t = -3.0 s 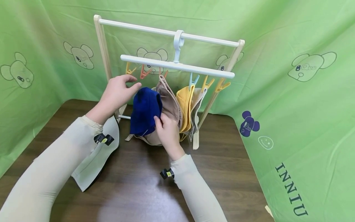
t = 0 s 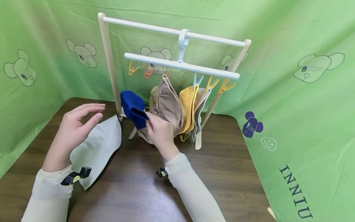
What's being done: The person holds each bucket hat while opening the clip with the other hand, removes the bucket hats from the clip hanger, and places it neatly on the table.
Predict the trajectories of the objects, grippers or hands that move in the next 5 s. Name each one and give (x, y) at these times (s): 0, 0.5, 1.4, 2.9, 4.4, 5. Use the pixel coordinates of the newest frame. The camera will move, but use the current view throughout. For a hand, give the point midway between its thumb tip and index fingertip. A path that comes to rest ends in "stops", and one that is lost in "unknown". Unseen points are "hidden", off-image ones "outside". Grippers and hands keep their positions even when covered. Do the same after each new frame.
blue bucket hat: (134, 109) (126, 111) (112, 134) (116, 148) (117, 149) (120, 149)
left hand: (112, 112) (101, 110) (82, 108) (99, 114) (107, 117) (109, 119)
right hand: (155, 116) (151, 119) (136, 132) (139, 154) (145, 157) (159, 145)

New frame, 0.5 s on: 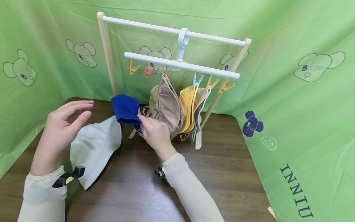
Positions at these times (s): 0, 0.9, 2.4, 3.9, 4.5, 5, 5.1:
blue bucket hat: (126, 110) (111, 133) (115, 148) (117, 149) (120, 150) stops
left hand: (101, 110) (81, 108) (98, 114) (107, 117) (108, 119) (110, 120) (111, 120)
right hand: (150, 119) (136, 132) (139, 154) (145, 156) (159, 145) (173, 134) (175, 132)

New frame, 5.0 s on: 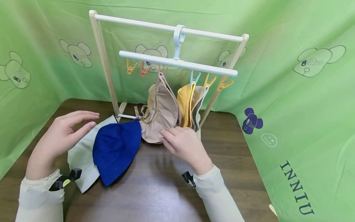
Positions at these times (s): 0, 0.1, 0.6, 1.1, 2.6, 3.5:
left hand: (106, 121) (107, 121) (108, 122) (112, 123) (157, 108) (165, 87)
right hand: (170, 134) (173, 132) (185, 123) (190, 121) stops

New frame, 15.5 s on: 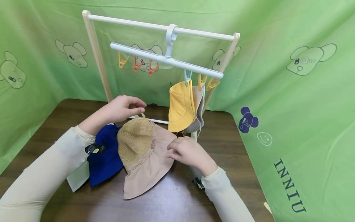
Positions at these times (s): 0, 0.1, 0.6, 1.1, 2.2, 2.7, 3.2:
left hand: (154, 108) (155, 107) (160, 102) (166, 103) (181, 89) (191, 79) (198, 75)
right hand: (177, 153) (178, 150) (186, 135) (198, 125) (203, 123) (202, 121) (201, 120)

